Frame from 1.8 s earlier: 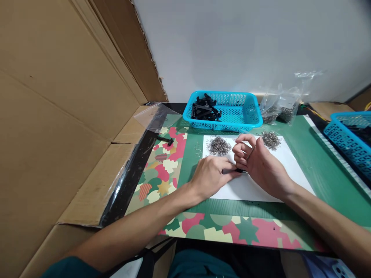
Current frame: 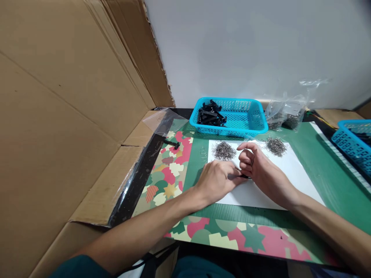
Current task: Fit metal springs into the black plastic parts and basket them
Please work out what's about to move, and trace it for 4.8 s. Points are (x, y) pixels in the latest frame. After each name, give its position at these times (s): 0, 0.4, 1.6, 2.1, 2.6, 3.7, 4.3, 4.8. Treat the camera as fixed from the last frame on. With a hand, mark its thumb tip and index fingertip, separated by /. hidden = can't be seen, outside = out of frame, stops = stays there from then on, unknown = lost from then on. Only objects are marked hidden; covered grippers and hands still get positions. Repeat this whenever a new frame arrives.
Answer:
black plastic part: (239, 175) (236, 174) (247, 174) (246, 174) (246, 175) (248, 165) (238, 153) (247, 156)
left hand: (246, 180)/(245, 181) (245, 179)/(245, 182) (247, 178)/(245, 180) (247, 178)/(247, 179) (246, 178)/(246, 182) (242, 167)/(237, 164) (241, 159)/(233, 157) (237, 159)/(236, 156)
right hand: (256, 147)/(240, 152) (254, 154)/(245, 154) (259, 122)/(269, 152) (266, 120)/(270, 152) (259, 125)/(265, 155) (280, 129)/(289, 140) (262, 150)/(262, 155) (258, 150)/(259, 154)

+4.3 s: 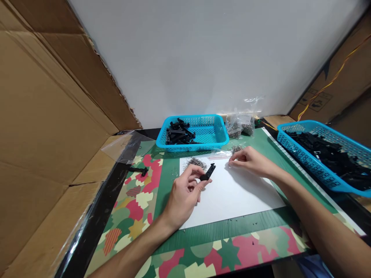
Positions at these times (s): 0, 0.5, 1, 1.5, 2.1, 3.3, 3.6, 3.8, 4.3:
black plastic part: (208, 173) (215, 174) (290, 133) hidden hidden hidden hidden hidden hidden
black plastic part: hidden hidden hidden hidden hidden hidden hidden (196, 161) (205, 177)
left hand: (210, 179)/(203, 177) (207, 180)/(206, 175) (209, 177)/(209, 175) (209, 181)/(210, 182) (199, 176)/(202, 176) (177, 129)/(175, 127) (181, 126)/(181, 131) (201, 152)/(205, 161) (215, 178)/(216, 184)
right hand: (229, 164)/(231, 168) (221, 167)/(225, 169) (297, 122)/(295, 133) (334, 148)/(335, 155) (233, 159)/(231, 162) (228, 162)/(229, 164) (228, 160)/(225, 157) (228, 160)/(226, 161) (224, 186)/(222, 184)

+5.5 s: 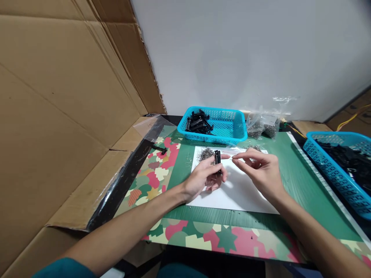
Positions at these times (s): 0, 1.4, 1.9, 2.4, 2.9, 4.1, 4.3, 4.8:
black plastic part: (218, 161) (224, 178) (218, 176) (219, 176) (223, 169) (226, 174) stops
small metal spring: (232, 158) (228, 167) hidden hidden hidden hidden hidden hidden
left hand: (226, 164)/(231, 160) (232, 174)/(231, 184) (227, 172)/(222, 184) (225, 174)/(222, 180) (223, 172)/(226, 165) (224, 183)/(229, 173) stops
right hand: (235, 160)/(233, 160) (228, 168)/(233, 174) (226, 172)/(227, 171) (227, 175)/(222, 170) (231, 169)/(227, 166) (232, 169)/(233, 173) stops

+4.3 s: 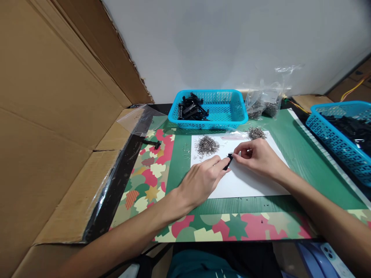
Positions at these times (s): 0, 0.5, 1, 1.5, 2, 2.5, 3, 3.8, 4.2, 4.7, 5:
black plastic part: (228, 162) (226, 162) (226, 160) (234, 166) (235, 167) (231, 166) (244, 179) (221, 151) (234, 163) (236, 171) (225, 167)
left hand: (227, 170)/(231, 160) (227, 169)/(230, 161) (227, 169)/(230, 160) (234, 176)/(237, 165) (234, 176)/(238, 168) (234, 172)/(238, 164) (236, 188)/(247, 183) (219, 153)/(221, 151) (222, 153)/(218, 157) (226, 157)/(226, 163) (223, 150)/(227, 159)
right hand: (233, 155)/(235, 160) (232, 155)/(235, 161) (235, 144)/(240, 156) (263, 116)/(259, 147) (256, 117)/(257, 148) (261, 117)/(258, 147) (231, 143)/(230, 145) (238, 135)/(239, 138) (233, 149)/(234, 152) (226, 154)/(225, 157) (230, 149)/(231, 153)

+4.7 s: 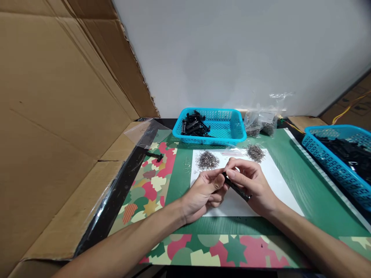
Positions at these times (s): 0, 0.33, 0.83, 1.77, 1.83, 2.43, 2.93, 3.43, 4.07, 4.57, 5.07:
black plastic part: (237, 188) (226, 183) (226, 185) (235, 181) (237, 179) (239, 182) (231, 183) (232, 182) (229, 181) (242, 168) (358, 157)
left hand: (226, 174)/(227, 179) (224, 167)/(228, 175) (226, 167)/(226, 179) (227, 169)/(231, 169) (228, 170)/(231, 168) (238, 189)/(240, 185) (229, 186)/(230, 190) (232, 188)/(235, 187) (231, 185)/(230, 189) (230, 174)/(234, 168) (366, 160)/(356, 155)
right hand: (227, 171)/(226, 174) (230, 166)/(231, 169) (227, 171)/(226, 173) (232, 170)/(225, 169) (233, 168)/(225, 164) (269, 134)/(276, 161) (238, 136)/(244, 164) (238, 137)/(243, 164) (239, 140)/(245, 164) (274, 121)/(268, 145) (240, 128)/(242, 145)

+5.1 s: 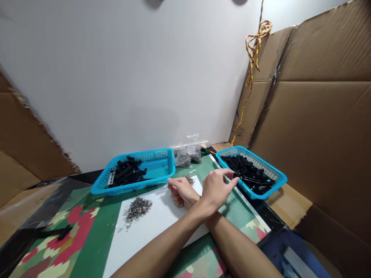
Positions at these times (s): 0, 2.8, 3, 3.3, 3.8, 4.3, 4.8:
black plastic part: hidden hidden hidden hidden hidden (117, 204) (139, 231)
small metal spring: hidden hidden hidden hidden hidden (155, 206) (151, 218)
left hand: (239, 177)/(237, 175) (127, 179)/(125, 173) unknown
right hand: (167, 175)/(173, 189) (163, 207)/(163, 211) (161, 203)/(162, 207) (160, 201)/(162, 207) (160, 203)/(160, 205) (154, 204)/(156, 206) (152, 212)/(154, 216)

